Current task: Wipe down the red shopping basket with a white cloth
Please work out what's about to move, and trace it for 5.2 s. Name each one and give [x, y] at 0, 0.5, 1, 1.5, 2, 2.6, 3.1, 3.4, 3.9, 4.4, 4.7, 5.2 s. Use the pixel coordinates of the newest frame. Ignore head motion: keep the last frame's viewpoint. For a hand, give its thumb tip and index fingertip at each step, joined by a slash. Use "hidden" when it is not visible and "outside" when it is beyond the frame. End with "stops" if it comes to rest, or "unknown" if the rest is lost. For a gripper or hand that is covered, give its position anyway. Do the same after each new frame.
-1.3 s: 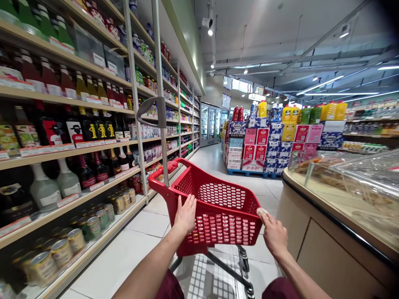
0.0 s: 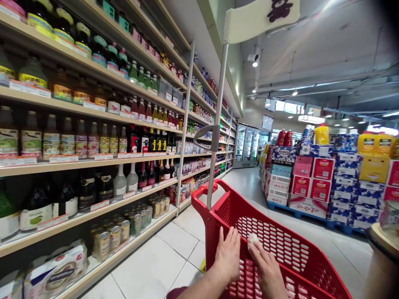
red shopping cart with flag pole: [262, 249] [245, 242] [248, 244] [260, 254] [270, 254] [270, 254] [262, 247] [261, 253] [253, 249] [251, 251] [251, 254] [253, 248]
white cloth: [252, 240] [210, 155] [219, 204] [237, 224] [245, 226] [238, 217] [281, 237] [274, 229] [263, 216] [255, 221] [265, 229] [230, 208]
left hand: [243, 268]/[242, 235] [203, 221]/[206, 202] [198, 223]/[206, 209] [208, 232]/[213, 211] [216, 235]/[224, 215] [219, 228]/[221, 214] [266, 255]/[268, 239] [248, 219]/[244, 207] [252, 228]/[248, 213] [254, 220]/[254, 208] [263, 232]/[262, 219] [237, 215]/[242, 211]
right hand: [272, 272]/[255, 250] [215, 164]/[206, 157] [222, 219]/[214, 211] [245, 239]/[233, 227] [254, 244]/[241, 228] [243, 237]/[232, 224] [288, 260]/[276, 248] [324, 262]/[311, 247] [272, 234]/[256, 222] [260, 234]/[255, 212] [279, 246]/[280, 220] [296, 243]/[292, 223]

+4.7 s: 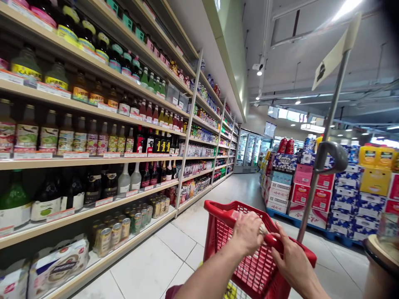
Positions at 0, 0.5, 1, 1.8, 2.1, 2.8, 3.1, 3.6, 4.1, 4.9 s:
white cloth: [262, 229] [230, 209] [226, 209] [223, 209] [245, 222] [262, 236] [228, 211] [273, 239] [265, 231] [243, 217]
left hand: [260, 232]/[260, 220] [236, 215]/[241, 212] [229, 216]/[236, 211] [227, 216]/[234, 210] [244, 226]/[251, 220] [252, 236]/[261, 228] [225, 218]/[232, 209] [262, 234]/[270, 232] [262, 233]/[269, 228] [250, 228]/[256, 218]
right hand: [274, 246]/[276, 222] [290, 243]/[288, 225] [285, 241]/[284, 225] [290, 246]/[287, 231] [289, 246]/[285, 231] [287, 245]/[283, 231] [288, 247]/[283, 234] [290, 246]/[288, 228] [303, 244]/[301, 230] [292, 240]/[291, 226]

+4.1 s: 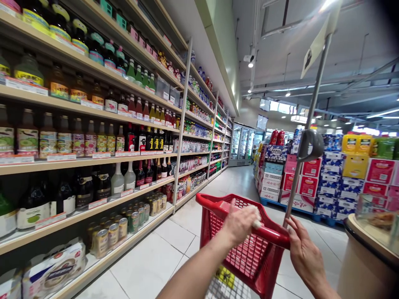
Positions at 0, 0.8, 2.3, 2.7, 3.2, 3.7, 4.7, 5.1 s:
red shopping cart with flag pole: [240, 241] [238, 238] [247, 232] [247, 236] [242, 236] [238, 243] [241, 251] [246, 252]
white cloth: [256, 219] [236, 209] [272, 237] [253, 230] [278, 255] [230, 232] [206, 225] [203, 225]
left hand: [254, 222]/[260, 216] [243, 218]/[248, 208] [274, 248]/[270, 230] [249, 237]/[255, 228] [280, 258]/[283, 248] [233, 236]/[237, 231] [202, 233]/[209, 226] [199, 235]/[207, 225]
right hand: [290, 228]/[289, 216] [280, 225]/[281, 213] [282, 230]/[275, 221] unknown

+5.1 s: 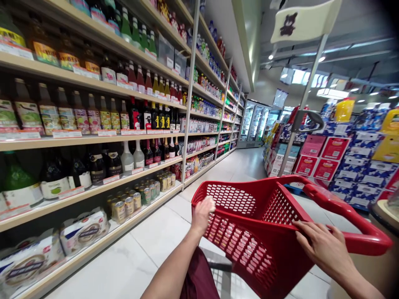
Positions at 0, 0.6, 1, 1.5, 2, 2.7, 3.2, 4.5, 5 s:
red shopping cart with flag pole: [256, 230] [252, 225] [251, 224] [249, 222] [244, 219] [243, 218] [241, 214] [246, 220] [250, 219]
white cloth: [211, 203] [242, 213] [244, 213] [278, 217] [324, 213] [303, 227] [287, 206] [200, 210] [212, 234]
left hand: [207, 211]/[215, 203] [232, 217]/[241, 208] [235, 217]/[245, 208] [276, 217]/[280, 208] [236, 222]/[240, 206] [231, 223]/[238, 207] [231, 224]/[237, 206] [188, 209]/[195, 200] [191, 212]/[198, 204]
right hand: [294, 232]/[291, 223] [295, 231]/[288, 220] [296, 232]/[287, 217] [286, 227]/[282, 210] [322, 224]/[312, 215] [302, 242]/[294, 237] [286, 227]/[278, 222] [199, 218]/[195, 215] [213, 230]/[207, 231]

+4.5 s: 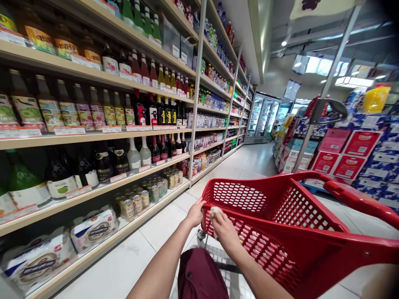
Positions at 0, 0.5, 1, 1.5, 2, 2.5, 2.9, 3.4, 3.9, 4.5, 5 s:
red shopping cart with flag pole: [271, 228] [278, 229] [281, 231] [283, 233] [281, 229] [275, 228] [281, 228] [278, 221] [265, 207] [268, 212] [275, 217]
white cloth: [215, 214] [231, 244] [258, 219] [278, 245] [295, 239] [313, 233] [312, 238] [300, 240] [316, 229] [390, 217] [332, 221]
left hand: [201, 212]/[208, 202] [205, 217]/[212, 207] [233, 228]/[240, 212] [252, 235]/[258, 215] [263, 239]/[270, 218] [261, 241]/[269, 217] [285, 242]/[287, 219] [310, 231]/[318, 242] [259, 221]/[260, 202] [254, 222]/[259, 205] [256, 227]/[264, 209]
right hand: [215, 224]/[210, 220] [232, 239]/[225, 239] [265, 242]/[254, 234] [281, 248]/[271, 246] [306, 250]/[292, 244] [326, 246]/[309, 233] [324, 250]/[312, 244] [313, 263]/[303, 243] [329, 234]/[315, 225] [374, 236]/[362, 226] [335, 240]/[324, 240]

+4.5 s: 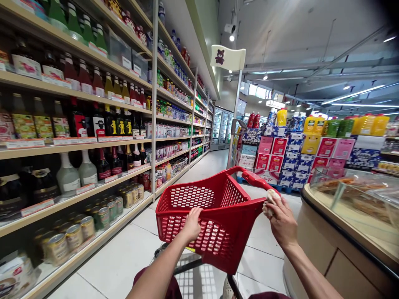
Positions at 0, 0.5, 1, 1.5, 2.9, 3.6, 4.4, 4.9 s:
red shopping cart with flag pole: [206, 216] [210, 220] [213, 224] [217, 227] [221, 225] [222, 224] [218, 222] [218, 224]
white cloth: [271, 202] [244, 213] [219, 230] [172, 218] [229, 228] [270, 223] [306, 202] [281, 212]
left hand: [195, 229]/[202, 211] [197, 233]/[205, 214] [186, 238]/[196, 217] [162, 237]/[165, 217] [202, 242]/[210, 221] [225, 239]/[234, 219] [258, 244]/[265, 229] [223, 244]/[224, 218]
right hand: [264, 218]/[260, 212] [245, 227]/[241, 230] [221, 242]/[215, 242] [173, 238]/[168, 240] [233, 246]/[224, 238] [275, 242]/[265, 230] [302, 222]/[298, 206] [289, 234]/[273, 220]

